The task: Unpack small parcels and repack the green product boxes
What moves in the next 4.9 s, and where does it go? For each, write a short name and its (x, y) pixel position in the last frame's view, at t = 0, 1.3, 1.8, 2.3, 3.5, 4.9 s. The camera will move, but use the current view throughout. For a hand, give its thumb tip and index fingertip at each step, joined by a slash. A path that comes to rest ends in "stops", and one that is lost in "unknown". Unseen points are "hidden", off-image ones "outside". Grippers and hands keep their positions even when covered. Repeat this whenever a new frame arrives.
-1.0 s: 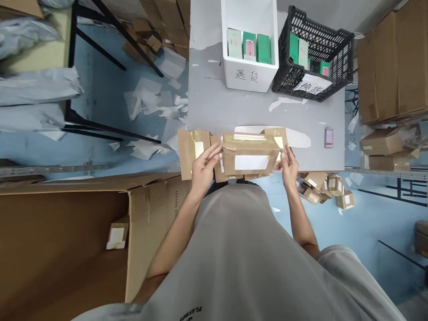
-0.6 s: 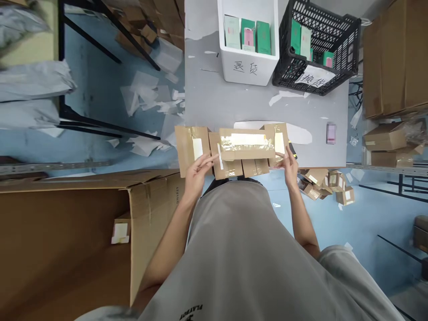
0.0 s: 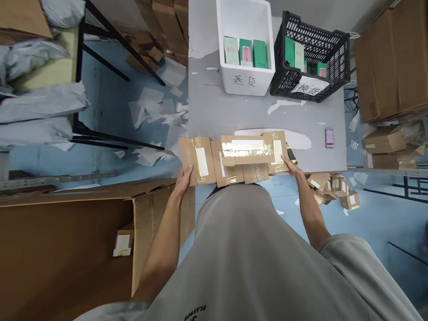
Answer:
small flat taped cardboard parcel: (247, 150) (256, 98) (260, 96) (264, 87) (248, 159) (253, 160)
large taped cardboard box with white label: (197, 160) (210, 106) (211, 103) stops
taped cardboard box with narrow white label: (228, 173) (240, 117) (240, 115) (240, 112) (241, 105) (241, 105)
plain taped cardboard box: (255, 172) (261, 128) (263, 127) (265, 119) (266, 108) (266, 108)
taped cardboard box with wide pale label: (277, 152) (285, 112) (287, 112) (289, 108) stops
left hand: (192, 161)/(190, 163) (214, 104)/(204, 111) unknown
right hand: (280, 156)/(277, 156) (286, 120)/(285, 122) (276, 125)/(277, 129) (284, 105)/(291, 108) (263, 150)/(264, 152) (270, 154)/(270, 150)

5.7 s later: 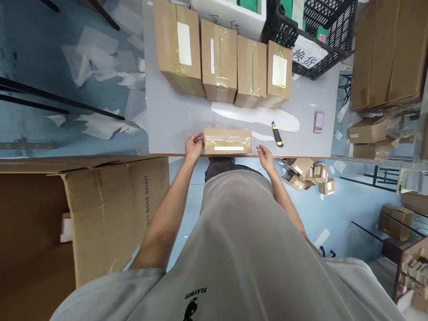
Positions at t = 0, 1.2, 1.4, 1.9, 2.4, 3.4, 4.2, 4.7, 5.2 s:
left hand: (205, 141)/(204, 136) (202, 148)/(205, 144) (203, 148)/(206, 146) (205, 141)/(206, 135) (212, 153)/(210, 144) unknown
right hand: (255, 146)/(255, 144) (246, 150)/(245, 146) (245, 152)/(244, 147) (252, 139)/(250, 133) (248, 143)/(247, 136) (246, 148)/(246, 143) (238, 144)/(237, 139) (252, 143)/(254, 140) (236, 139)/(236, 144)

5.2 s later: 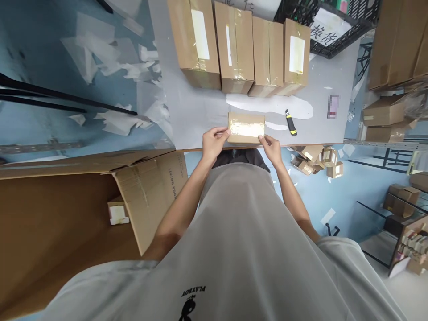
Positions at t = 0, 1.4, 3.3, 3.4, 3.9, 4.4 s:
small flat taped cardboard parcel: (246, 129) (246, 136) (254, 126) (251, 126) (233, 123) (218, 123)
right hand: (258, 132)/(254, 135) (257, 132)/(261, 132) (271, 124)/(267, 127) (270, 125)/(267, 128) (247, 128)/(247, 123) (202, 153)/(194, 137)

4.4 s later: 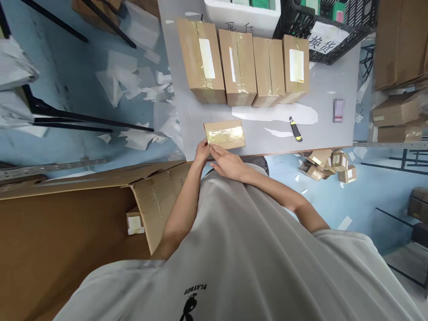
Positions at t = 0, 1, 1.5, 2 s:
small flat taped cardboard parcel: (225, 135) (239, 140) (218, 133) (225, 135)
left hand: (215, 141)/(214, 143) (220, 134)/(226, 144) (202, 134)/(202, 132) (203, 137)/(202, 132)
right hand: (211, 163)/(203, 149) (255, 131)/(255, 129) (238, 135)/(242, 134) (245, 133)/(243, 131)

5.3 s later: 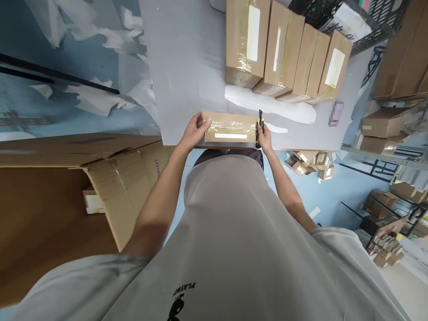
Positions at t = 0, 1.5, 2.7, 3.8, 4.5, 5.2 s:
black and yellow utility knife: (261, 124) (233, 127) (273, 128) (280, 127) (279, 127) (282, 130)
right hand: (257, 121)/(255, 126) (228, 128)/(240, 131) (264, 128)/(269, 130) (271, 128)/(270, 128) (273, 127)/(269, 130) (273, 125)/(275, 134)

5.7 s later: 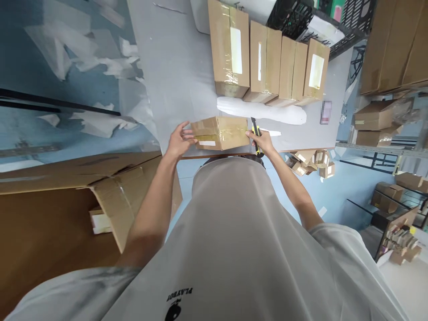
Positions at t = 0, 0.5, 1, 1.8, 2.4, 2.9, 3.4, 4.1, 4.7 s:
small flat taped cardboard parcel: (221, 133) (237, 133) (237, 133) (238, 133) (238, 135) (237, 134) (240, 131) stops
black and yellow utility knife: (256, 134) (262, 129) (241, 141) (227, 143) (228, 152) (234, 154) (259, 137) (257, 139) (258, 141)
right hand: (241, 129)/(250, 134) (252, 127)/(256, 132) (238, 144)/(239, 137) (227, 147)/(226, 140) (233, 154)/(230, 153) (237, 156)/(236, 149) (258, 139)/(256, 132) (258, 141)/(257, 134) (260, 148)/(258, 146)

